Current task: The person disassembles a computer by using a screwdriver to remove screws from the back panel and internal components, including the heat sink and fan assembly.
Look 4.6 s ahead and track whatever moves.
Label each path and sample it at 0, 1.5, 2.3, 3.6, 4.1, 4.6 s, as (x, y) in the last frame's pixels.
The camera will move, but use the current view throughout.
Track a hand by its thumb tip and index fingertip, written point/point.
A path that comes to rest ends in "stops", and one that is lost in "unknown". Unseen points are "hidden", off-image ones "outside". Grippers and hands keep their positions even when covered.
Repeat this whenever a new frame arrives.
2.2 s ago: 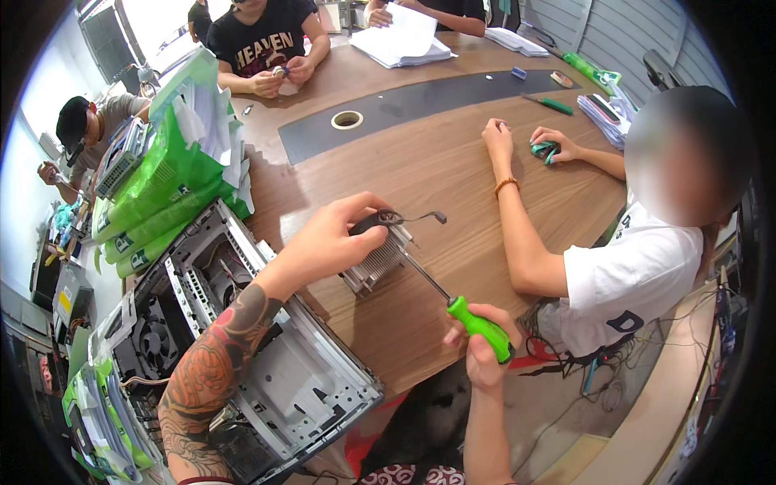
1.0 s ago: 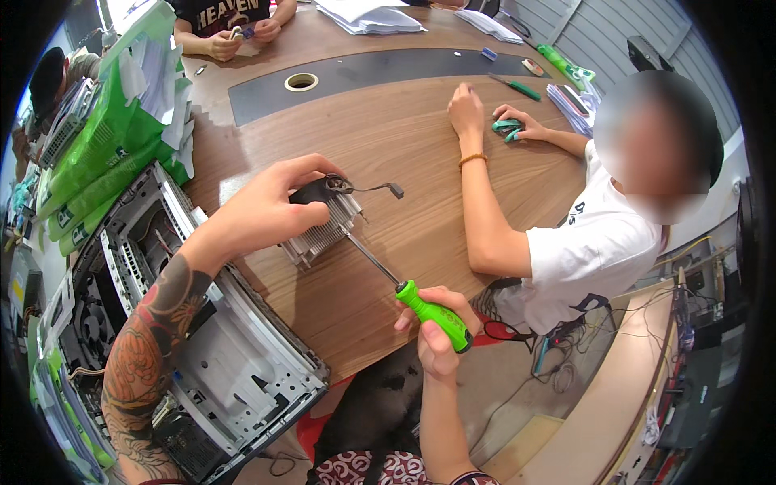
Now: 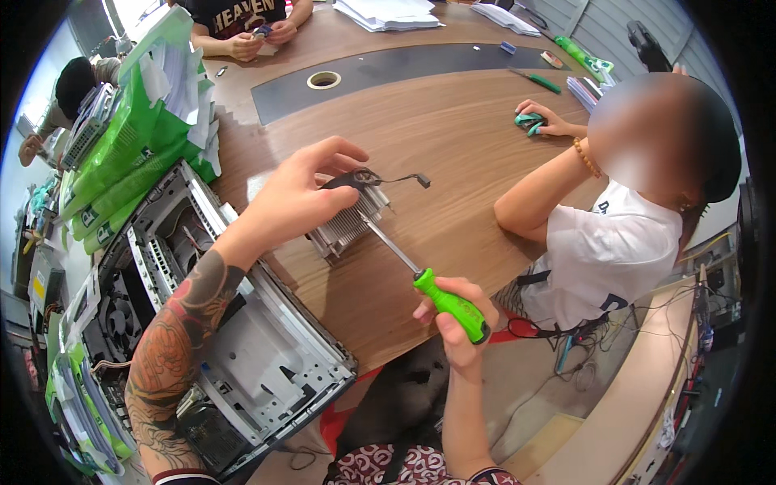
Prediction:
left hand: (348, 196)/(361, 165) (350, 195)/(367, 165) (349, 201)/(367, 173) (346, 207)/(361, 182) (359, 212)/(364, 184) (362, 215)/(366, 181)

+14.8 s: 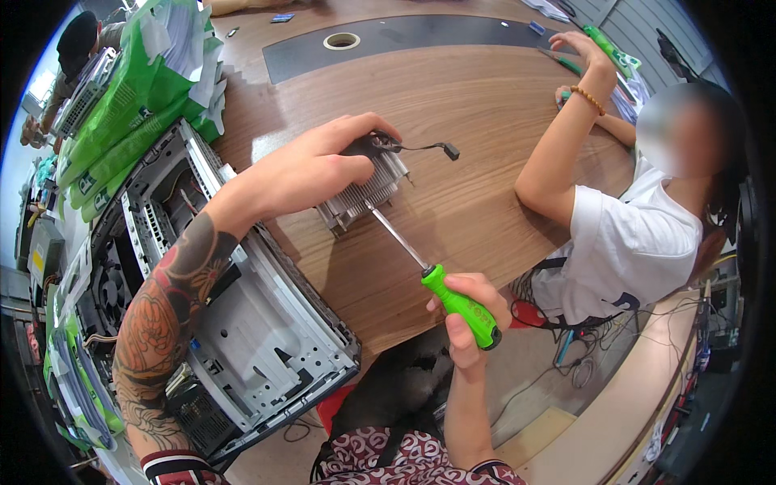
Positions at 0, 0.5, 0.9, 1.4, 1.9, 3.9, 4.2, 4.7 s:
green-handled screwdriver: (434, 279) (439, 279) (433, 274) (440, 280) (443, 283) (491, 117) (463, 130) (460, 138)
left hand: (352, 175)/(391, 142) (365, 163)/(392, 142) (385, 145)/(391, 140) (382, 143)/(389, 137) (374, 144)/(384, 138) (362, 124)/(386, 131) (370, 153)/(385, 144) (372, 163)/(386, 145)
right hand: (443, 317)/(447, 278) (447, 318)/(451, 278) (443, 314)/(448, 272) (447, 319)/(450, 276) (450, 328)/(454, 284) (513, 93)/(505, 86) (455, 99)/(498, 104) (419, 122)/(481, 117)

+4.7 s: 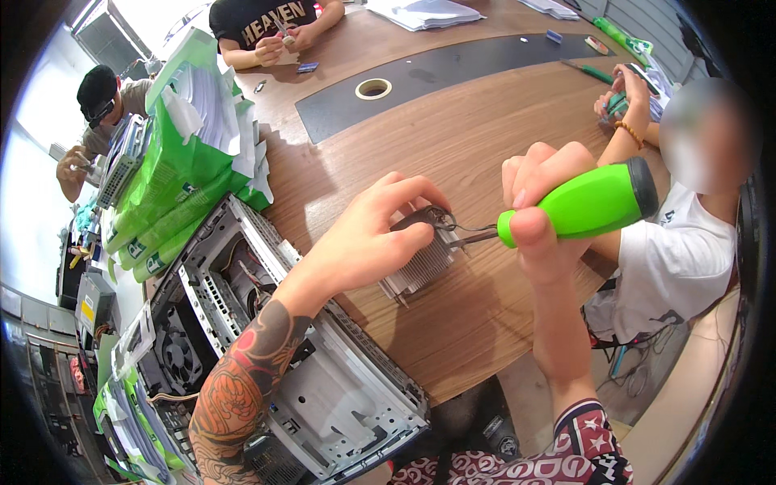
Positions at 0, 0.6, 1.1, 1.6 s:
green-handled screwdriver: (514, 227) (510, 235) (523, 212) (510, 181)
right hand: (477, 218)/(531, 198) (451, 264)/(513, 211) (452, 215)/(508, 197) (496, 120)/(518, 158)

